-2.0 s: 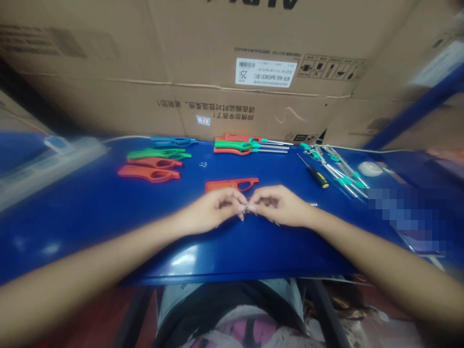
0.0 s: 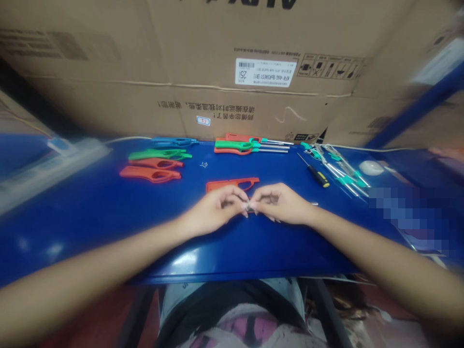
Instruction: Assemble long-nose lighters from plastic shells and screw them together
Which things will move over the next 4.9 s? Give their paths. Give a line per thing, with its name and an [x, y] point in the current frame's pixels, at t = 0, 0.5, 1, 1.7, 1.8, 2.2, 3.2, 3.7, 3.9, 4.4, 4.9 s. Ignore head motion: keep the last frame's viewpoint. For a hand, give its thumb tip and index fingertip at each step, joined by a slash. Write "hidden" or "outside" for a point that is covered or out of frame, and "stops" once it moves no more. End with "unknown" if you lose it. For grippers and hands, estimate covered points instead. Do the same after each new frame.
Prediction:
left hand: [250, 204]/[247, 202] [249, 201]/[247, 209] [249, 200]/[247, 210] [250, 202]/[249, 210] [250, 201]/[249, 209] [249, 201]/[248, 209] [250, 200]/[247, 210] [250, 202]/[247, 212] [248, 199]/[244, 204] [238, 210]/[235, 210] [233, 208]/[235, 208]
right hand: [246, 207]/[252, 211] [250, 199]/[254, 201] [249, 197]/[255, 201] [249, 197]/[253, 199] [249, 195]/[254, 199] [248, 203]/[256, 201] [249, 201]/[255, 202] [248, 203]/[254, 204] [252, 199]/[252, 201] [260, 207]/[255, 205] [260, 207]/[259, 206]

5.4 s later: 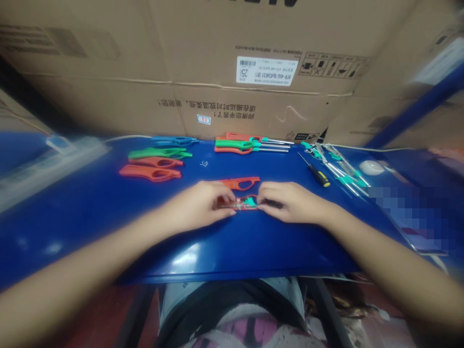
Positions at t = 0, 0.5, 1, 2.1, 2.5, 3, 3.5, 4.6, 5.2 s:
red plastic half-shell cover: [235, 184] [235, 184] [235, 184] [235, 184] [235, 184] [235, 183] [247, 182] [240, 203] [240, 202]
left hand: [234, 213]/[237, 206] [231, 209]/[232, 208] [232, 210]/[230, 208] [240, 216]/[251, 211] [240, 210]/[251, 211] [239, 213]/[249, 210] [237, 200]/[245, 190] [231, 212]/[230, 205] [228, 211]/[227, 205]
right hand: [262, 206]/[262, 208] [267, 210]/[266, 210] [264, 208]/[267, 209] [263, 207]/[262, 209] [261, 207]/[260, 209] [264, 189]/[251, 186] [266, 187]/[267, 187] [253, 212]/[247, 199] [256, 209]/[248, 198]

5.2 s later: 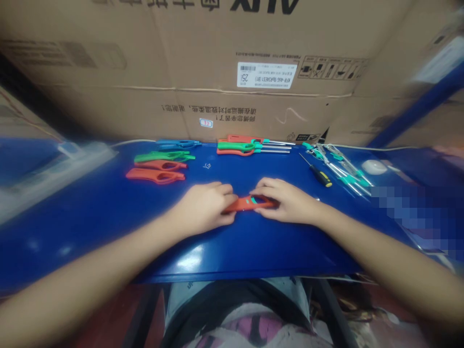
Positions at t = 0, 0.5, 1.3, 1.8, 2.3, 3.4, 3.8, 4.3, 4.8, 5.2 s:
red long-nose lighter body with green trigger and metal tube: [247, 206] [249, 200] [250, 201] [249, 206] [247, 196] [248, 187] [249, 190] stops
red plastic half-shell cover: [243, 203] [245, 198] [245, 198] [245, 204] [243, 193] [244, 187] [245, 189] [240, 195] [240, 194] [243, 192]
left hand: [231, 211]/[230, 206] [242, 205]/[237, 203] [243, 208]/[243, 194] [246, 214]/[238, 213] [239, 204]/[234, 204] [234, 193]/[241, 184] [236, 197]/[242, 188] [243, 196]/[244, 207] [246, 201]/[244, 203] [238, 200]/[242, 186]
right hand: [258, 210]/[250, 199] [263, 199]/[262, 198] [262, 195]/[261, 198] [260, 209]/[260, 206] [265, 196]/[265, 194] [274, 184]/[269, 181] [272, 190]/[269, 187] [274, 189]/[265, 187] [272, 188]/[263, 187] [270, 192]/[269, 190]

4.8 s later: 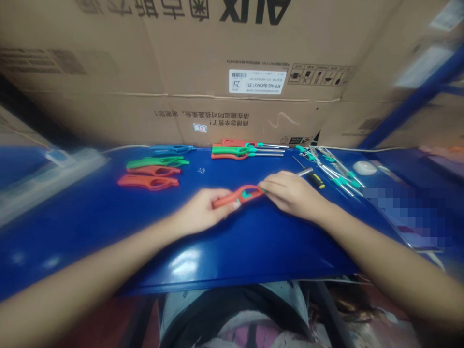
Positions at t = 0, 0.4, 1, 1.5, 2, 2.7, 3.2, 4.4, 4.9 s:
red long-nose lighter body with green trigger and metal tube: [241, 197] [243, 197] [244, 199] [247, 203] [245, 205] [253, 207] [254, 205] [254, 205] [247, 206]
red plastic half-shell cover: [235, 198] [238, 196] [239, 199] [243, 202] [242, 204] [250, 206] [251, 205] [251, 205] [245, 206]
black and yellow screwdriver: [314, 179] [314, 179] [309, 170] [239, 167] [217, 162] [268, 169] [265, 174] [270, 175] [264, 177]
tiny silver screw: hidden hidden hidden hidden [195, 165] [234, 190] [232, 199] [236, 205] [238, 216]
left hand: [240, 205]/[239, 208] [232, 204]/[237, 191] [225, 208]/[227, 203] [235, 213]/[237, 200] [232, 216]/[239, 201] [237, 212]/[238, 196] [235, 205]/[235, 205] [237, 211]/[237, 212] [241, 225]/[242, 225]
right hand: [266, 192]/[257, 191] [265, 195]/[264, 193] [309, 174]/[309, 170] [242, 170]/[235, 166] [226, 167]/[220, 165] [273, 149]/[272, 163] [269, 153]/[267, 166] [273, 158]/[271, 166] [250, 196]/[265, 160]

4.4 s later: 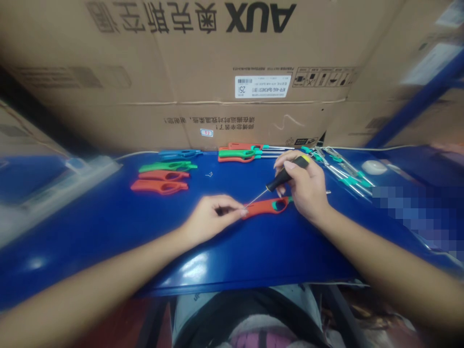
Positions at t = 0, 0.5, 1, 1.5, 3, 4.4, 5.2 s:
red long-nose lighter body with green trigger and metal tube: [265, 207] [257, 208] [257, 208] [256, 209] [264, 218] stops
red plastic half-shell cover: [262, 207] [255, 208] [255, 208] [254, 209] [262, 218] stops
black and yellow screwdriver: [281, 178] [278, 180] [272, 182] [268, 185] [265, 193] [267, 204] [265, 195]
tiny silver screw: [246, 207] [249, 218] hidden hidden hidden hidden hidden
left hand: [246, 213]/[246, 214] [251, 227]/[252, 227] [249, 223]/[251, 203] [245, 220]/[251, 205] [253, 233]/[258, 215] stops
right hand: [282, 161]/[279, 168] [261, 198]/[275, 163] [259, 199]/[276, 162] [259, 201]/[270, 166] [264, 195]/[253, 172] [263, 206]/[251, 186] [261, 199]/[254, 175]

